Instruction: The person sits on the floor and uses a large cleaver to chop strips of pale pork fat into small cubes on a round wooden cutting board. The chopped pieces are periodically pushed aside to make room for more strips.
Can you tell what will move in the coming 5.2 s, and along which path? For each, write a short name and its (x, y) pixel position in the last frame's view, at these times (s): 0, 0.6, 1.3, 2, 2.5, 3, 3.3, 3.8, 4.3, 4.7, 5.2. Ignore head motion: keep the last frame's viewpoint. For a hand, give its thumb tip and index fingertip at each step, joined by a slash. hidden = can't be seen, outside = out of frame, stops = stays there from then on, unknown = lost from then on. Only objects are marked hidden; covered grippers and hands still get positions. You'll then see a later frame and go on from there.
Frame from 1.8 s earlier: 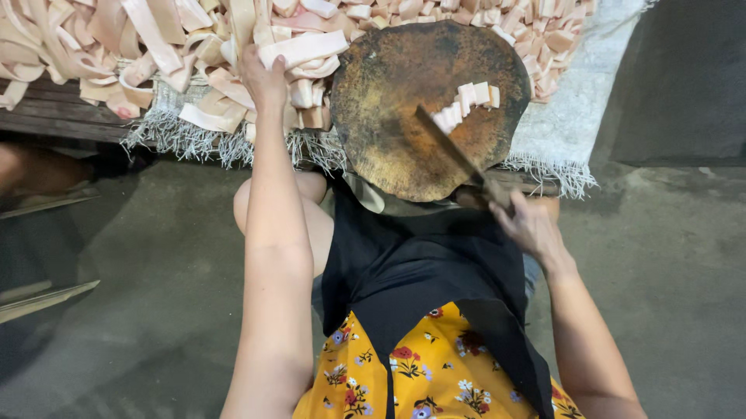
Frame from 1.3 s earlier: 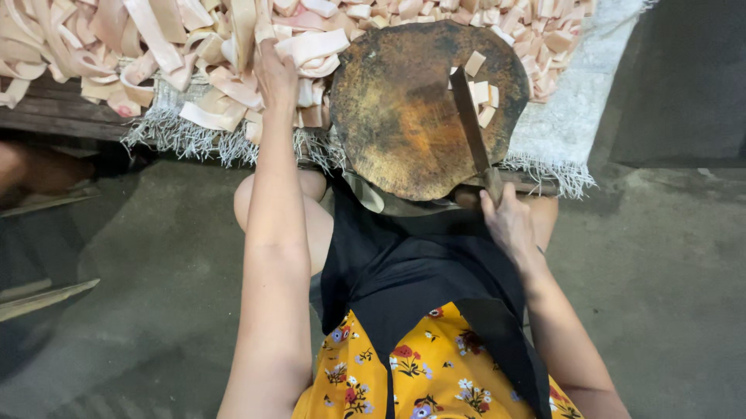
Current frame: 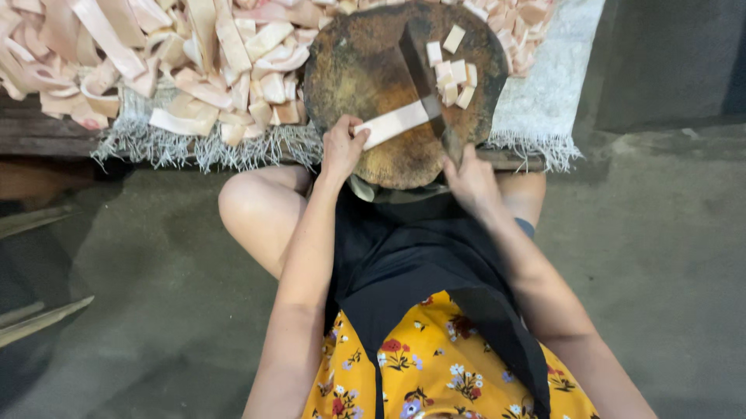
large cleaver with wooden handle: (428, 95) (420, 99) (414, 102) (412, 102) (468, 68) (422, 93) (456, 69) (424, 90) (424, 75) (422, 85) (403, 135)
left hand: (365, 132)/(357, 124) (373, 132)/(365, 125) (379, 130)/(373, 123) (383, 128)/(377, 122) (388, 126)/(383, 119) (387, 123)/(383, 117) (388, 123)/(385, 116) (387, 134)/(386, 111) (397, 137)/(385, 108) (399, 128)/(391, 108) (285, 80)/(286, 59)
right hand: (443, 156)/(463, 151) (436, 155)/(455, 148) (436, 156)/(454, 149) (431, 161)/(451, 149) (464, 145)/(475, 142) (441, 155)/(449, 155) (449, 153)/(463, 145) (443, 155)/(452, 159) (435, 158)/(450, 148) (443, 154)/(452, 151) (439, 185)/(454, 179)

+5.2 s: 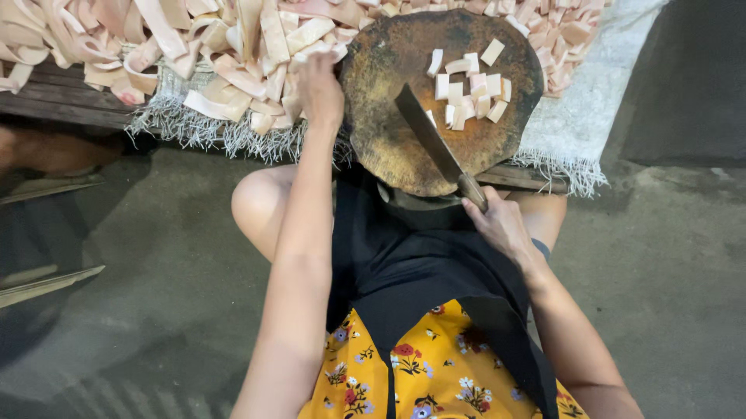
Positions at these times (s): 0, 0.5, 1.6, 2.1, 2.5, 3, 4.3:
large cleaver with wooden handle: (436, 144) (477, 109) (488, 85) (462, 104) (458, 87) (490, 72) (461, 95)
pale pork fat strip: hidden (274, 4) (420, 132) (416, 137) (425, 134) stops
left hand: (325, 74)/(330, 54) (285, 15)/(273, 12) (390, 150)/(385, 125) (389, 146)/(382, 133) (393, 148)/(387, 137) (401, 139)/(396, 130) (411, 136)/(407, 127)
right hand: (465, 199)/(480, 195) (487, 173)/(504, 171) (492, 160)/(508, 155) (476, 166)/(491, 168) (466, 164)/(483, 160) (496, 143)/(510, 142) (474, 162)/(488, 156)

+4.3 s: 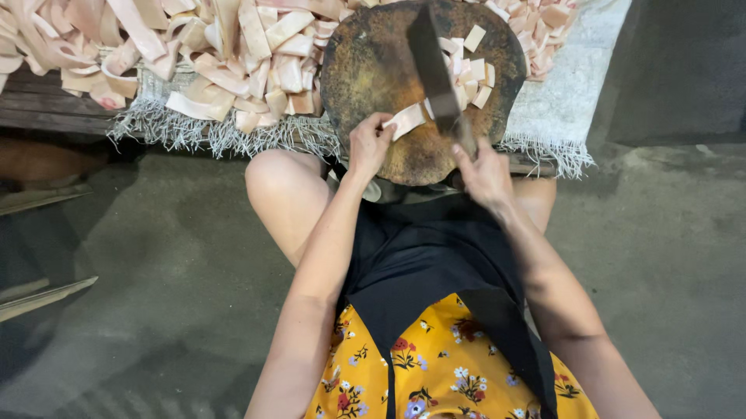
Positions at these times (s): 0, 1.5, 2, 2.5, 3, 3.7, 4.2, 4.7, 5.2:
large cleaver with wooden handle: (437, 81) (436, 65) (410, 97) (420, 81) (478, 70) (526, 47) (516, 38) (503, 80) (485, 102)
bunch of chopped pork fat cubes: (469, 72) (469, 72) (469, 72) (469, 72) (469, 72) outside outside hidden hidden
left hand: (392, 127)/(388, 118) (387, 117)/(383, 108) (393, 124)/(388, 117) (392, 127)/(383, 114) (405, 135)/(398, 117) (476, 24)/outside outside outside (251, 36)/(244, 43)
right hand: (455, 148)/(469, 140) (450, 148)/(464, 136) (433, 161)/(442, 163) (435, 158)/(450, 150) (479, 142)/(486, 147) (504, 117)/(518, 124) (512, 114)/(522, 112) (507, 162)/(515, 160) (489, 169)/(501, 168)

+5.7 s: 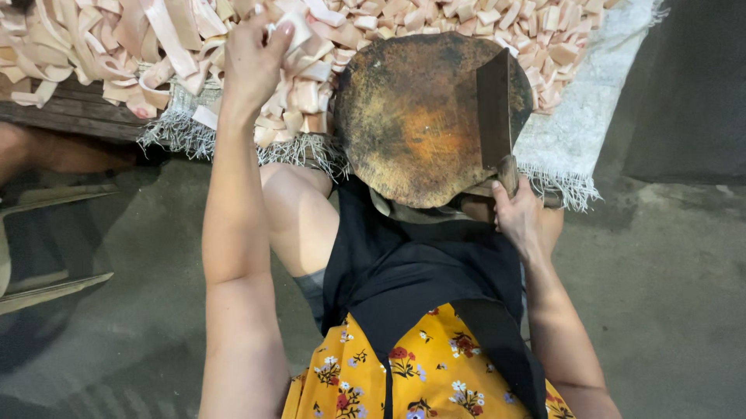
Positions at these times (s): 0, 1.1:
large cleaver with wooden handle: (497, 122) (435, 100)
long twisted pork fat strip: (289, 28) (428, 130)
left hand: (290, 24)/(291, 26) (395, 177)/(394, 176)
right hand: (494, 182)/(501, 183) (454, 173)/(471, 163)

